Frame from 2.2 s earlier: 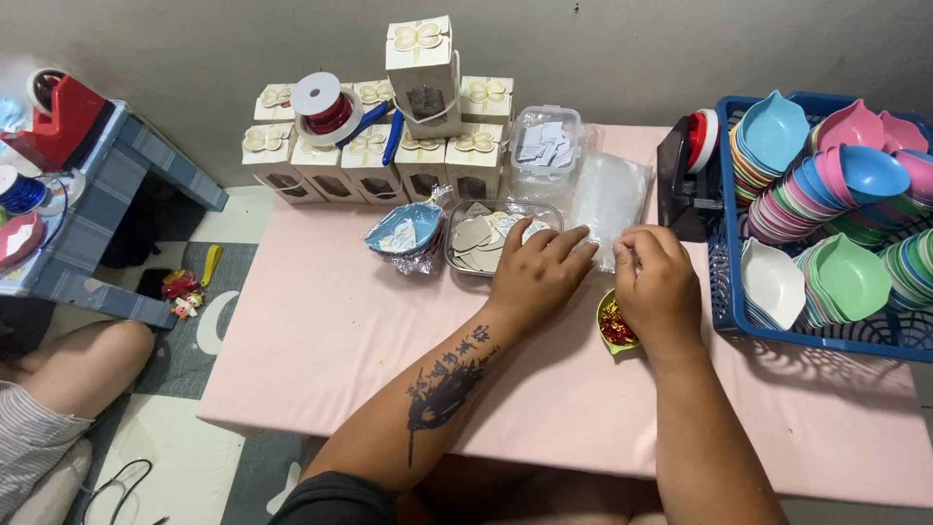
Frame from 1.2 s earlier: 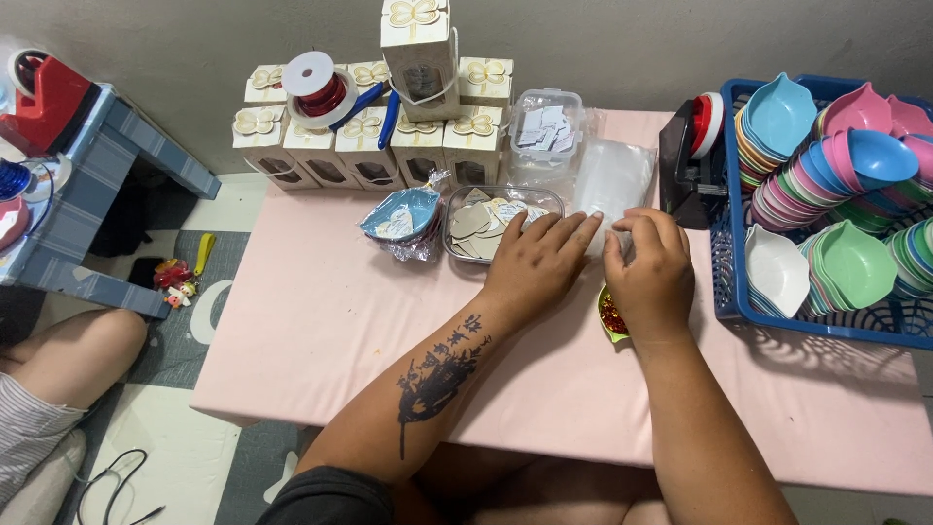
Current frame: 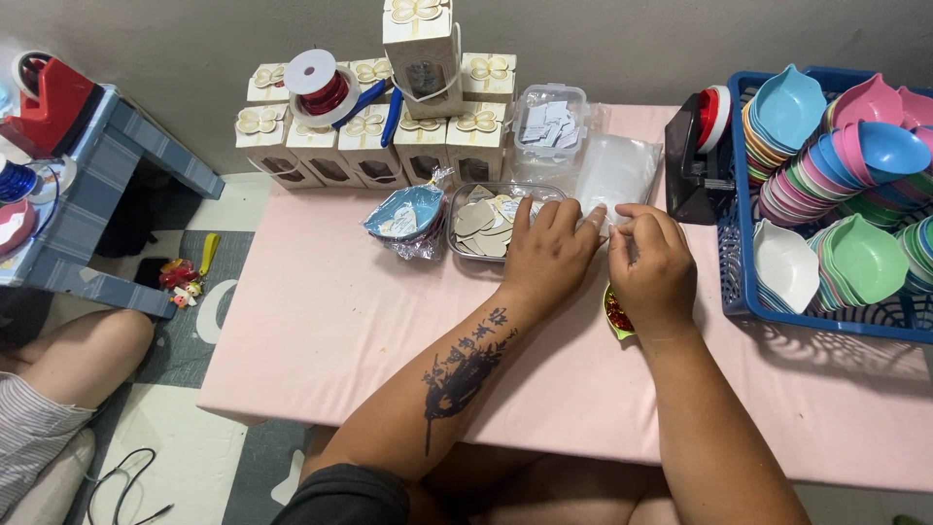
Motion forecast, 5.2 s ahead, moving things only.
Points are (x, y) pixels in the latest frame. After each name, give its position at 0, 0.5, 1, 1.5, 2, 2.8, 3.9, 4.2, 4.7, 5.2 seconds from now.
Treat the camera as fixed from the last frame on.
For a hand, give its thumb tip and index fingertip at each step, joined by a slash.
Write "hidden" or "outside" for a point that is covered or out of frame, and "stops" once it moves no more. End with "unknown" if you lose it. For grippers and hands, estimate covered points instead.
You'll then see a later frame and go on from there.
white leaf-shaped dish: (787, 265) (787, 265) (787, 265) (787, 265) (787, 265) (787, 265) (787, 265) (787, 265) (771, 261) (804, 237)
small clear plastic bag: hidden hidden hidden (612, 190) (611, 190) (610, 194) (681, 197) (624, 286) stops
left hand: (596, 237)/(592, 221) (588, 236)/(590, 224) (588, 229)/(586, 227) (586, 235)/(590, 234) (576, 236)/(578, 241) (578, 252)/(576, 259) (584, 266)/(593, 248) (608, 294)/(612, 294) (611, 276)/(606, 292) (609, 271)/(609, 279)
right hand: (618, 226)/(624, 236) (614, 230)/(621, 239) (606, 246)/(615, 231) (598, 236)/(613, 226) (596, 241)/(612, 226) (591, 248)/(613, 232) (669, 213)/(673, 205) (623, 248)/(630, 232) (789, 243)/(792, 211) (847, 213)/(851, 159)

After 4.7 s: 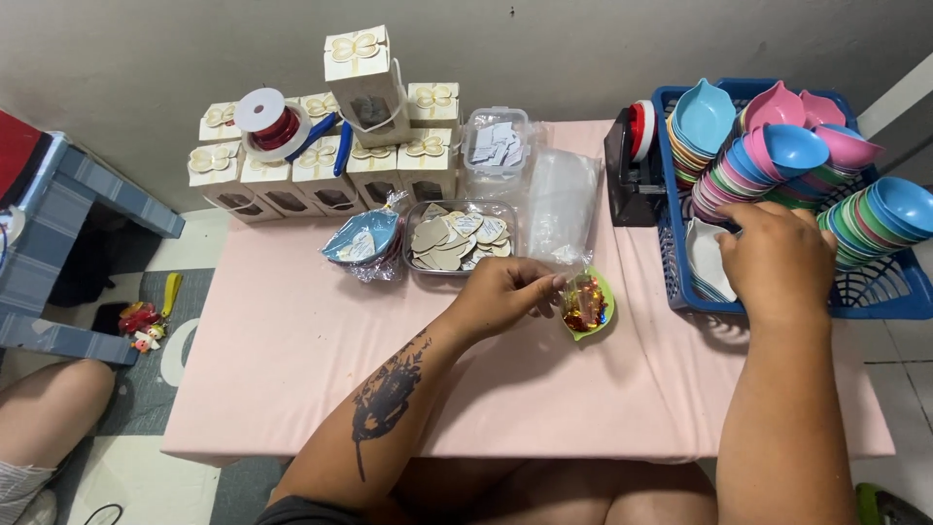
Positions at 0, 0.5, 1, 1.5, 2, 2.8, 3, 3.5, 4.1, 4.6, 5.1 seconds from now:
white leaf-shaped dish: (709, 255) (728, 231) (732, 235) (583, 282) (584, 278) (581, 284) (593, 286) (567, 280) (591, 271) (580, 276) (571, 287)
small clear plastic bag: (577, 295) (582, 291) (540, 237) (509, 230) (545, 271) (578, 283) (587, 280) (582, 282) (595, 275) (586, 278) (578, 289)
left hand: (563, 281)/(561, 297) (561, 277)/(564, 284) (530, 239)/(545, 249) (518, 231)/(536, 233) (579, 287)/(544, 299) (589, 319)/(574, 310) (569, 308)/(583, 251) (548, 270)/(562, 243) (500, 229)/(502, 222) (483, 250)/(491, 240) (467, 249)/(486, 227)
right hand: (722, 237)/(722, 208) (763, 207)/(759, 159) (824, 254)/(789, 209) (629, 288)/(631, 307) (614, 288)/(619, 330) (626, 289)/(622, 285) (640, 288)/(639, 277) (624, 295)/(628, 282) (634, 289)/(636, 292) (625, 290)/(629, 293) (622, 290)/(627, 290)

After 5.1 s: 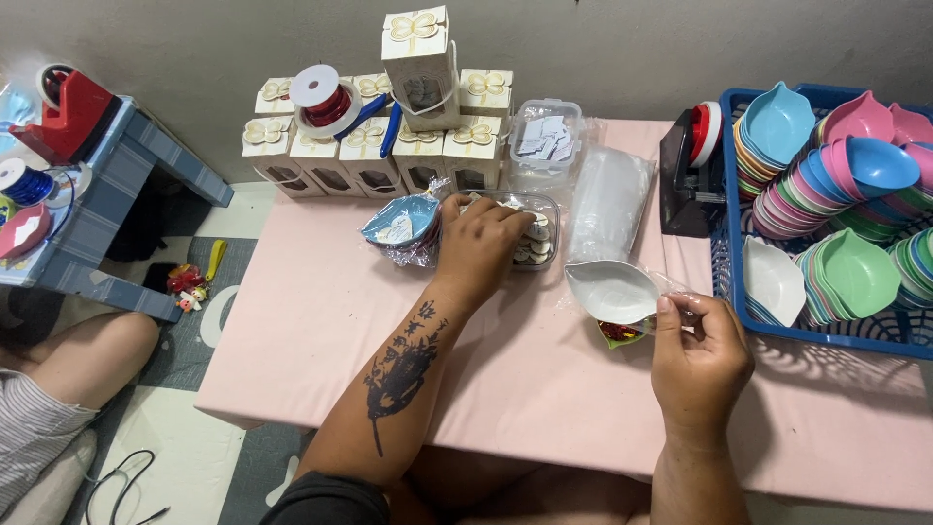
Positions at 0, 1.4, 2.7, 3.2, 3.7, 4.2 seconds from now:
white leaf-shaped dish: (612, 290) (631, 283) (576, 264) (591, 278) (603, 285) (606, 285)
small clear plastic bag: (621, 293) (634, 287) (593, 276) (608, 286) (618, 290) (622, 288)
heart-shaped paper tag: hidden (686, 298) (706, 293) (646, 302) (611, 293) (603, 292)
left hand: (506, 240)/(528, 219) (600, 289)/(580, 205) (579, 256)/(603, 235) (592, 274)/(600, 265) (591, 268)/(602, 274) (593, 271)/(578, 213)
right hand: (670, 299)/(675, 299) (720, 307)/(702, 317) (729, 307)/(724, 302) (671, 301)/(688, 300) (643, 312)/(653, 297) (675, 302)/(663, 302)

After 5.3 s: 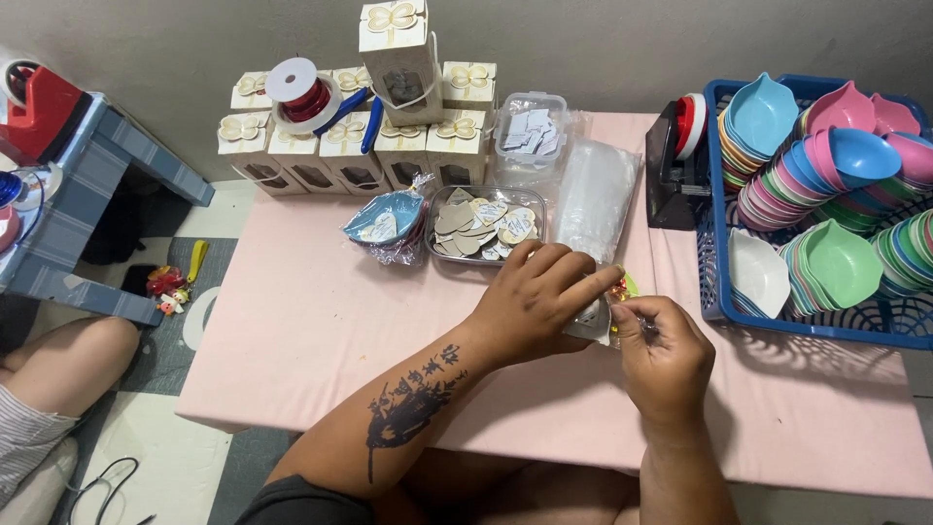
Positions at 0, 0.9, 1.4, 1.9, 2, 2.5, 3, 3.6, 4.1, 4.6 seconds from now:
white leaf-shaped dish: (588, 315) (576, 322) (564, 321) (568, 326) (571, 325) hidden hidden hidden (577, 306) (581, 304)
small clear plastic bag: (598, 319) (595, 323) (580, 325) (572, 326) (575, 326) (597, 317) (599, 317) (612, 301) (585, 305) (589, 304)
left hand: (583, 333)/(616, 271) (573, 312)/(583, 297) (595, 339)/(574, 299) (589, 320)/(571, 302) (592, 326)/(578, 299) (578, 315)/(593, 283) (583, 321)/(595, 285) (595, 331)/(610, 295) (590, 333)/(612, 287) (601, 330)/(608, 279)
right hand: (615, 304)/(620, 310) (620, 318)/(617, 313) (572, 347)/(585, 308) (579, 335)/(586, 322) (584, 331)/(596, 320) (606, 316)/(605, 300) (616, 315)/(611, 303) (634, 308)/(635, 305) (611, 318)/(615, 314) (617, 310)/(622, 304)

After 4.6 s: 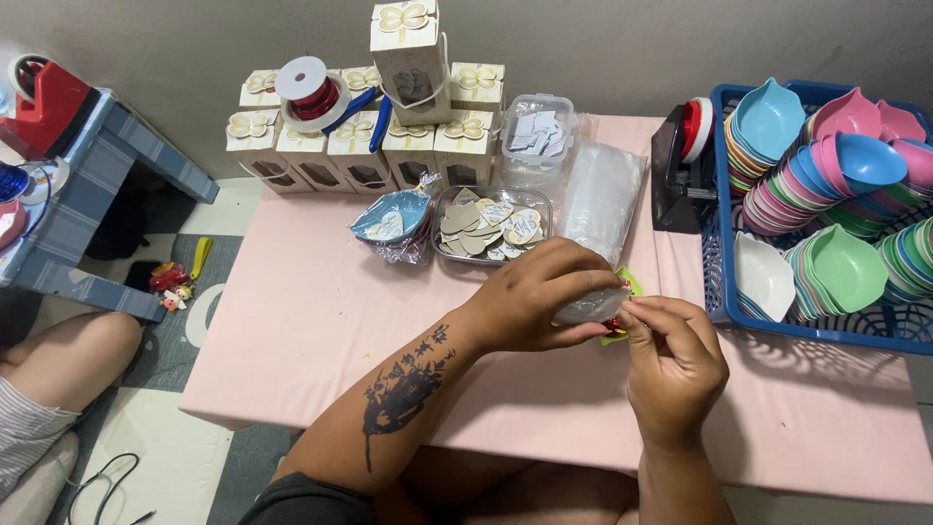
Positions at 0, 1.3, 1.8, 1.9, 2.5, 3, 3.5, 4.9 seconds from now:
white leaf-shaped dish: (589, 305) (604, 320) (568, 333) (568, 333) (568, 325) (568, 318) stops
small clear plastic bag: (596, 305) (613, 318) (576, 330) (576, 333) (612, 330) (578, 311) (578, 318) (578, 319)
left hand: (608, 331)/(616, 280) (602, 336)/(617, 321) (594, 350)/(598, 324) (594, 347)/(598, 327) (604, 334)/(606, 328) (598, 293)/(596, 298) (601, 304)/(596, 309) (598, 293)/(607, 297)
right hand: (624, 311)/(629, 306) (641, 317)/(653, 318) (595, 330)/(599, 324) (594, 330)/(598, 318) (625, 316)/(626, 302) (613, 325)/(615, 303) (620, 320)/(619, 304) (644, 305)/(642, 304)

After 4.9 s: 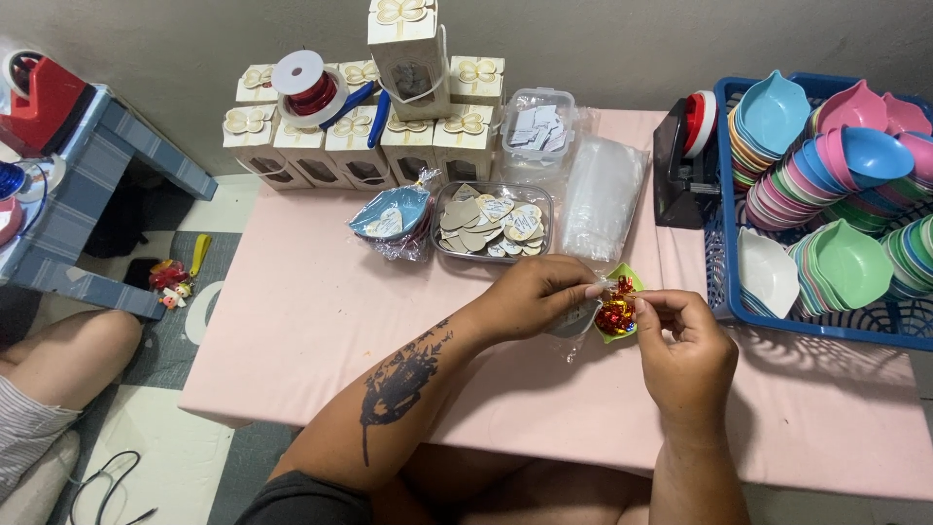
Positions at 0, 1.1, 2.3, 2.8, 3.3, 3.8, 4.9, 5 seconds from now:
white leaf-shaped dish: (573, 316) (580, 327) (574, 335) (566, 343) (581, 328) (587, 331) (575, 344) (577, 344)
small clear plastic bag: (579, 316) (586, 327) (580, 335) (572, 343) (585, 329) (591, 331) (581, 344) (582, 344)
heart-shaped paper tag: hidden (579, 329) (571, 335) (565, 342) hidden hidden (575, 344) (574, 344)
metallic twist tie: (624, 298) (618, 304) (614, 318) (604, 328) (613, 319) stops
left hand: (599, 290)/(608, 295) (610, 305)/(608, 295) (608, 311)/(603, 303) (601, 327)/(604, 322) stops
right hand: (646, 303)/(643, 302) (629, 307)/(634, 305) (618, 329)/(623, 294) (610, 333)/(612, 325) (617, 319)/(621, 313) stops

